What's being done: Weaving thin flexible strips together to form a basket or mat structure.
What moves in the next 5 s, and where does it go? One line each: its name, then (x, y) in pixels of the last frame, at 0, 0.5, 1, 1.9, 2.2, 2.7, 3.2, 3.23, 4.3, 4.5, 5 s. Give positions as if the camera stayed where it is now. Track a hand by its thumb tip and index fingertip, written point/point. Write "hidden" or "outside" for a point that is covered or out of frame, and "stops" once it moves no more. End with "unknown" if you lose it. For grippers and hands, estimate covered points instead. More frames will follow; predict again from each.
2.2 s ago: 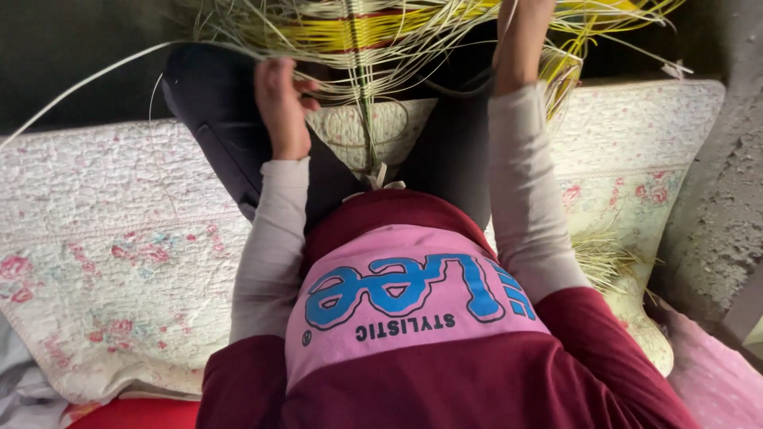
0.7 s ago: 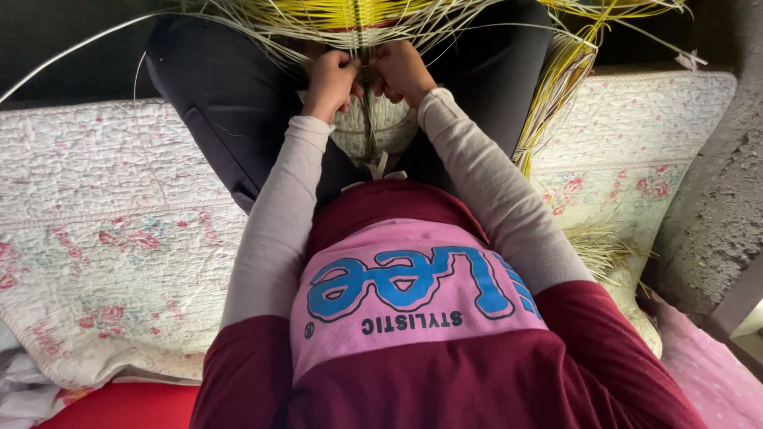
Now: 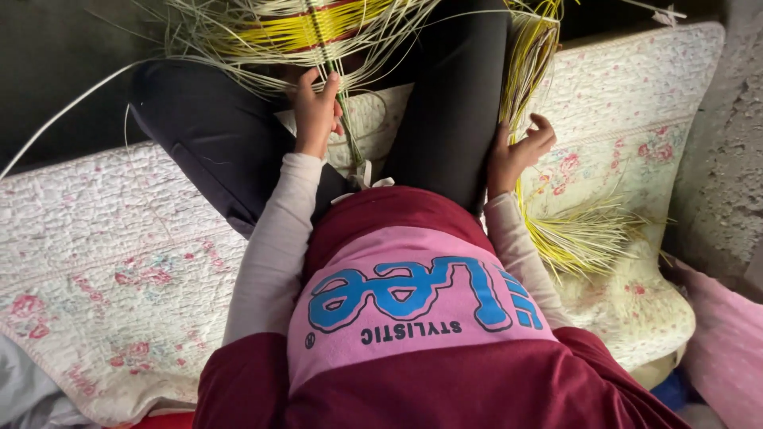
yellow and cream woven panel: (317, 30) (326, 25) (350, 35) stops
tied bundle of yellow and cream strips: (515, 131) (536, 141) (519, 162) (510, 171) (507, 171) (501, 173) (506, 160) stops
single cream strip: hidden hidden hidden hidden (430, 127) (427, 116) (204, 144) (214, 138) (303, 118) (309, 144) (360, 120)
left hand: (333, 77)/(323, 71) (354, 84)/(357, 77) (442, 129)/(451, 126) (447, 133)/(449, 106) (428, 131)/(439, 107) (430, 121)/(436, 117) outside outside outside (197, 88)/(202, 92) (351, 130)/(349, 123)
right hand: (501, 124)/(530, 114) (484, 158)/(509, 137) (454, 169)/(476, 139) (458, 176)/(476, 140) (457, 176)/(475, 141) (460, 176)/(477, 143) (478, 223)/(475, 161) (480, 214)/(480, 155) (674, 48)/(661, 43) (459, 116)/(424, 59) (365, 137)/(367, 132)

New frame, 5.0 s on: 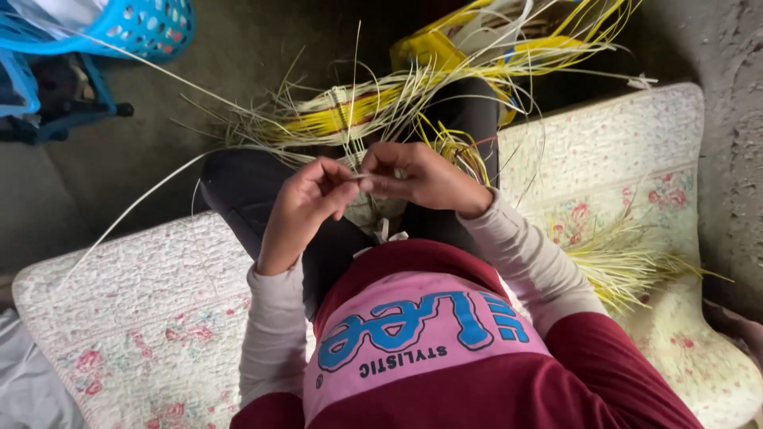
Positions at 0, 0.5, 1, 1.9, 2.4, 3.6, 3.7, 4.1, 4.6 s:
single cream strip: (360, 176) (354, 160) (350, 109) (356, 132) (342, 97) (358, 151) (361, 152) stops
left hand: (354, 185)/(353, 180) (341, 168)/(345, 165) (195, 173)/(194, 167) (330, 136)/(328, 137) (180, 164)/(180, 158) (337, 149)/(340, 151) (340, 153)/(342, 149) (352, 152)/(353, 152) (351, 151)/(353, 150)
right hand: (363, 188)/(366, 185) (354, 155)/(368, 153) (529, 52)/(531, 61) (368, 129)/(378, 125) (498, 36)/(506, 35) (379, 131)/(378, 126) (387, 128)/(384, 124) (383, 139)/(383, 136) (377, 139)/(379, 137)

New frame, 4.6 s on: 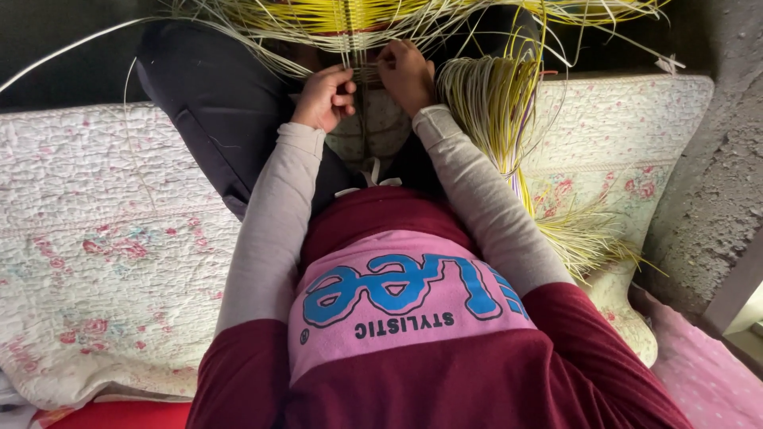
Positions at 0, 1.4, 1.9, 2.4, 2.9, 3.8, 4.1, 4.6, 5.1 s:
single cream strip: (364, 69) (362, 66) (361, 62) (359, 59) (358, 61) (358, 60) (357, 60) (311, 90) (263, 81)
left hand: (348, 71)/(350, 70) (349, 68)/(353, 67) (347, 65)/(349, 64) (342, 61)/(336, 66) (338, 68)/(341, 71) (340, 67)/(346, 75) (340, 67)/(343, 69) (265, 116)/(274, 112) (23, 83)/(23, 17)

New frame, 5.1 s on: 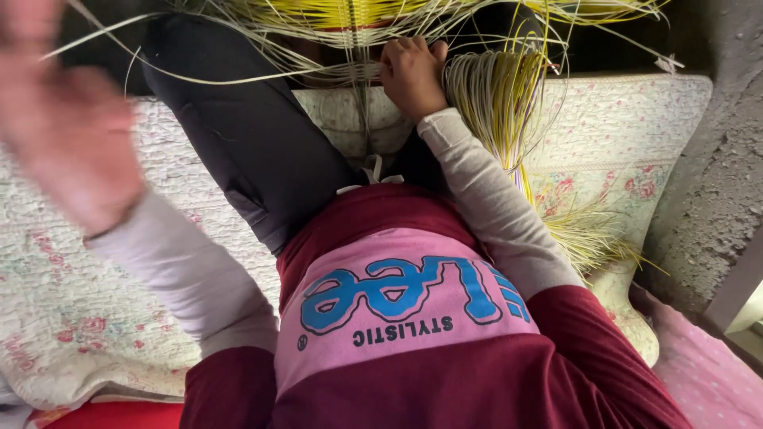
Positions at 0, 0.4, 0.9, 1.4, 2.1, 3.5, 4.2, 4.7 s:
yellow and cream woven panel: (352, 21) (350, 17) (349, 18) (349, 17) (364, 8) (364, 8) (356, 14) (355, 19)
single cream strip: (262, 77) (358, 68) (358, 66) (357, 59) (343, 30) (401, 70) (362, 60) (361, 65)
left hand: (13, 79)/(12, 8) (322, 73)/(330, 61) (328, 73)/(335, 60) (324, 52)/(326, 55) (310, 38)/(306, 27) outside (349, 53)/(351, 63) (350, 64)/(355, 69)
right hand: (388, 63)/(390, 62) (391, 64)/(383, 56) (390, 61)/(383, 56) (391, 49)/(394, 52) (363, 22)/(370, 17) outside (373, 52)/(370, 60) (370, 64)/(366, 69)

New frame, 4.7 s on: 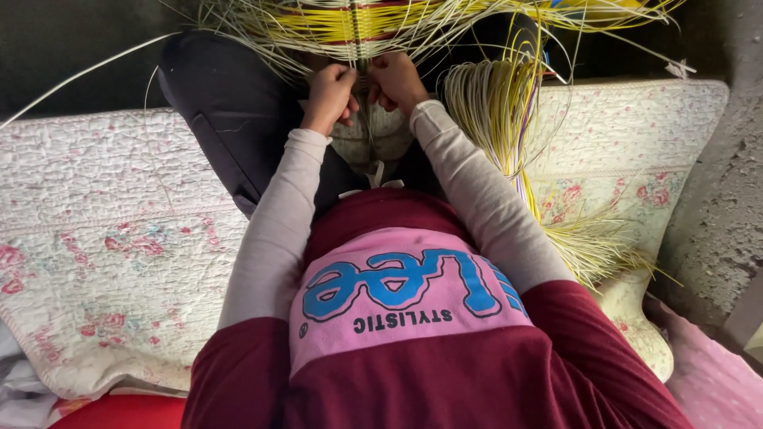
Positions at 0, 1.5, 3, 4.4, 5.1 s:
yellow and cream woven panel: (355, 29) (355, 47) (362, 51) stops
tied bundle of yellow and cream strips: (516, 173) (556, 200) (559, 195) (557, 223) (557, 223)
single cream strip: hidden hidden (432, 152) (426, 109) (372, 71)
left hand: (352, 71)/(357, 76) (343, 96)/(350, 84) (373, 162)/(396, 163) (277, 112)/(272, 100) (92, 98)/(80, 60)
right hand: (370, 71)/(367, 75) (507, 195)/(497, 192) (535, 203)/(515, 179) (608, 63)/(626, 59) (623, 53)/(626, 68)

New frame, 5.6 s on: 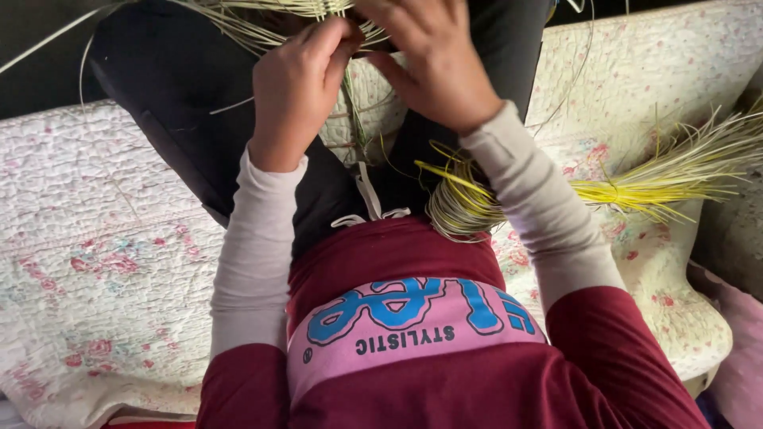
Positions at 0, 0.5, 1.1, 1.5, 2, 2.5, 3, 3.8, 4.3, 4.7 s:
single cream strip: (355, 30) (355, 36) (343, 32) (353, 46) (353, 46) (348, 41) (343, 37) stops
left hand: (349, 42)/(348, 38) (339, 34)/(341, 34) (322, 33)/(329, 38) (325, 36)/(332, 36) (338, 44)/(346, 39) (334, 43)/(339, 43) (331, 41)/(333, 41) (325, 41)/(335, 44) (323, 42)/(327, 42) (319, 44)/(326, 44)

